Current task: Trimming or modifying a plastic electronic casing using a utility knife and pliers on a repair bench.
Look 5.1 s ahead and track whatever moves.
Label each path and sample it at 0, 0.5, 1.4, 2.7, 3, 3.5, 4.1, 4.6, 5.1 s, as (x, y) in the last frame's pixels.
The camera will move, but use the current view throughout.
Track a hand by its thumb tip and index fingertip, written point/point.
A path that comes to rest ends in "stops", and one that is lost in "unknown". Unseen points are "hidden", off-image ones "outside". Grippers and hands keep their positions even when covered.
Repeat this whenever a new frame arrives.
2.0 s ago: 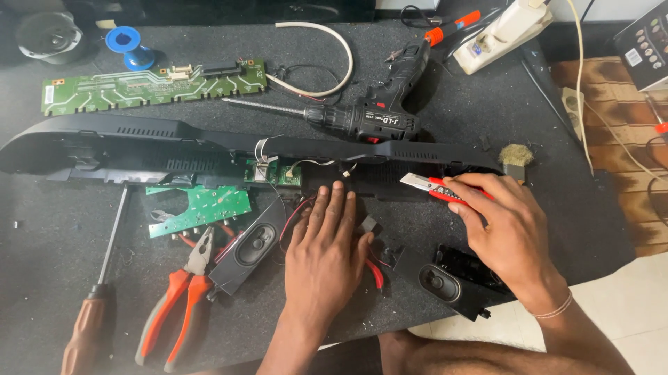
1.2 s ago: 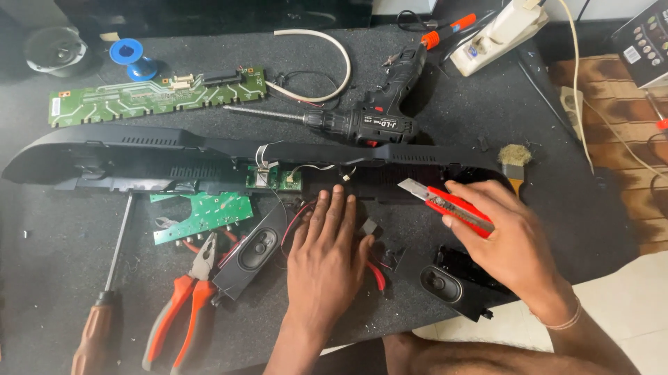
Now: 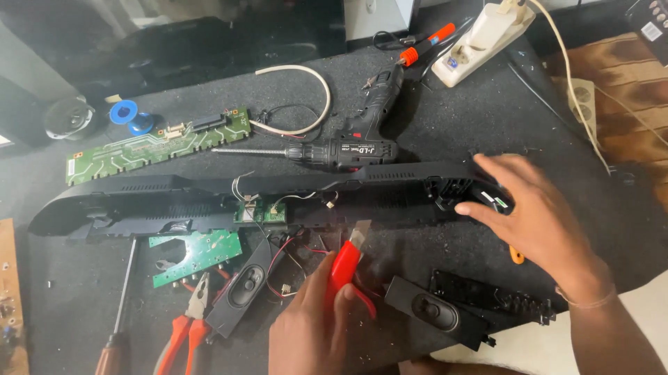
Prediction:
red utility knife: (342, 273) (346, 250) (360, 244) (355, 241) (360, 240) (357, 245) (348, 245) (338, 248) (333, 245)
long black plastic casing: (266, 201) (256, 194) (253, 197) (251, 193) (250, 192) (251, 192) (252, 192) (256, 190) (259, 189)
left hand: (350, 288)/(334, 256) (349, 270)/(337, 238) (357, 258)/(349, 227) (357, 253)/(344, 227) (355, 257)/(346, 228) (362, 257)/(349, 231) (354, 259)/(341, 232) (345, 260)/(329, 236) (338, 260)/(325, 233)
right hand: (465, 212)/(478, 159) (437, 209)/(456, 172) (435, 208)/(454, 182) (432, 210)/(454, 180) (433, 210)/(454, 179) (432, 210)/(453, 180) stops

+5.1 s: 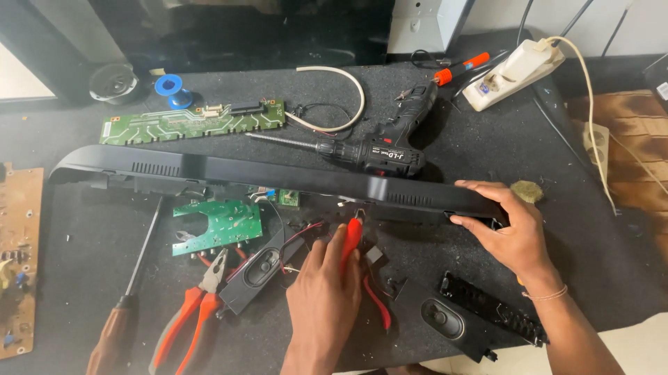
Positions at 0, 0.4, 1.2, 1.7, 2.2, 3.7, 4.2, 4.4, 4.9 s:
red utility knife: (351, 240) (352, 239) (358, 241) (358, 247) (357, 249) (367, 239) (364, 239) (363, 238) (366, 231)
long black plastic casing: (280, 179) (278, 180) (278, 180) (281, 179) (281, 180) (292, 186) stops
left hand: (354, 255)/(344, 228) (355, 254)/(345, 227) (359, 255)/(347, 228) (363, 259)/(350, 231) (362, 257)/(351, 232) (371, 255)/(355, 228) (368, 256)/(352, 228) (363, 252)/(352, 227) (353, 247)/(356, 224)

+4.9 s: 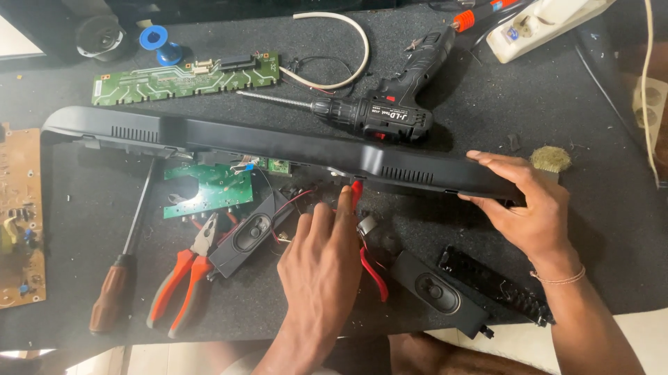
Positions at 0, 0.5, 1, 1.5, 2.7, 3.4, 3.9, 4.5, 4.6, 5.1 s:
red utility knife: (356, 199) (355, 200) (354, 201) (349, 210) (351, 215) (343, 222) (345, 220) (344, 216) (346, 215) (340, 218)
left hand: (342, 215)/(345, 191) (337, 218)/(345, 191) (344, 219)/(343, 192) (348, 225)/(341, 196) (353, 230)/(340, 202) (347, 229)/(341, 202) (349, 229)/(338, 200) (348, 228)/(338, 197) stops

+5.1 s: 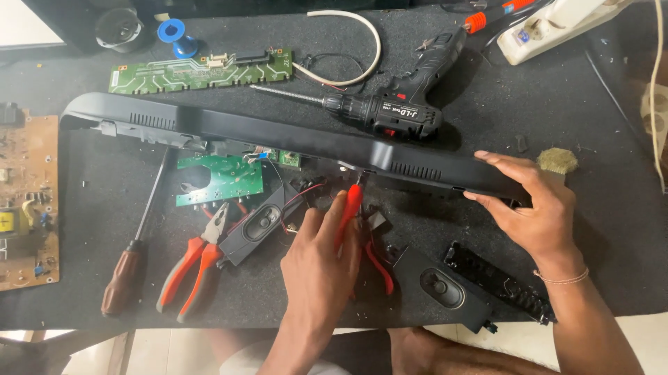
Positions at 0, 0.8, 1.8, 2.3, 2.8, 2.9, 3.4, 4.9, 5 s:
red utility knife: (350, 210) (355, 210) (349, 207) (349, 207) (345, 208) (346, 215) (343, 209) (339, 260) (341, 259)
long black plastic casing: (290, 139) (289, 138) (290, 138) (289, 140) (291, 138) (291, 139) (291, 137) (277, 128) (274, 125)
left hand: (353, 223)/(345, 193) (358, 223)/(347, 194) (352, 221)/(343, 192) (350, 220)/(339, 193) (349, 222)/(336, 194) (349, 225)/(345, 202) (346, 223)/(334, 194) (336, 275)/(338, 241) (337, 276)/(339, 242)
right hand: (465, 192)/(493, 164) (464, 192)/(492, 164) (464, 192)/(493, 165) (463, 192)/(493, 165) (463, 191)/(493, 164) (463, 191)/(493, 164) (464, 192)/(495, 166) (465, 180)/(479, 155) (463, 182)/(480, 156)

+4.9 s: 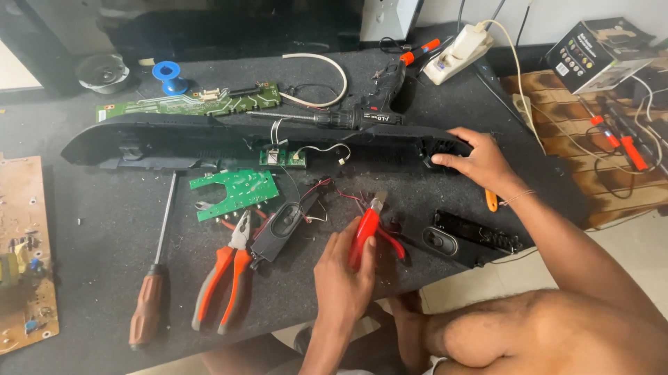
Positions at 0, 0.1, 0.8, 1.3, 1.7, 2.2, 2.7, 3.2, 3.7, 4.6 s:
red utility knife: (365, 230) (367, 229) (373, 231) (384, 197) (390, 192) (390, 189) (389, 189) (391, 189) (387, 187) (391, 192)
long black plastic casing: (273, 145) (271, 142) (276, 146) (282, 149) (285, 147) (293, 143) (289, 147) stops
left hand: (369, 240)/(359, 218) (370, 240)/(359, 219) (375, 241)/(368, 221) (389, 207)/(380, 186) stops
right hand: (435, 159)/(438, 141) (434, 160)/(439, 141) (462, 191)/(467, 147) (462, 185)/(470, 147) (469, 177)/(473, 150) stops

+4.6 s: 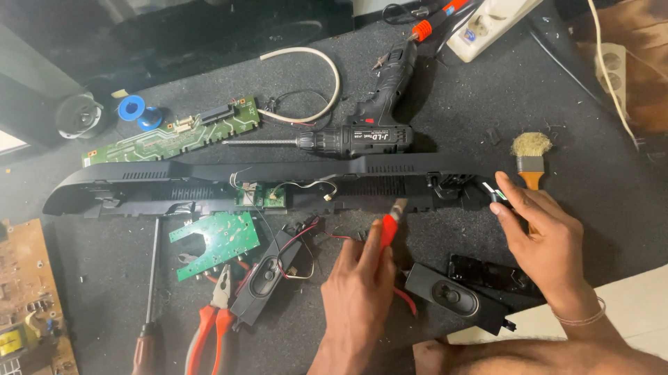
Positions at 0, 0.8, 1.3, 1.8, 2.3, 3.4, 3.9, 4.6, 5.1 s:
red utility knife: (388, 232) (388, 230) (388, 229) (392, 227) (390, 230) (371, 228) stops
left hand: (388, 252)/(380, 224) (386, 250)/(378, 221) (388, 250)/(379, 221) (387, 247)/(379, 220) (384, 248)/(376, 221) (377, 250)/(364, 221) (375, 252)/(364, 222) (374, 250)/(362, 222) (374, 247)/(361, 220)

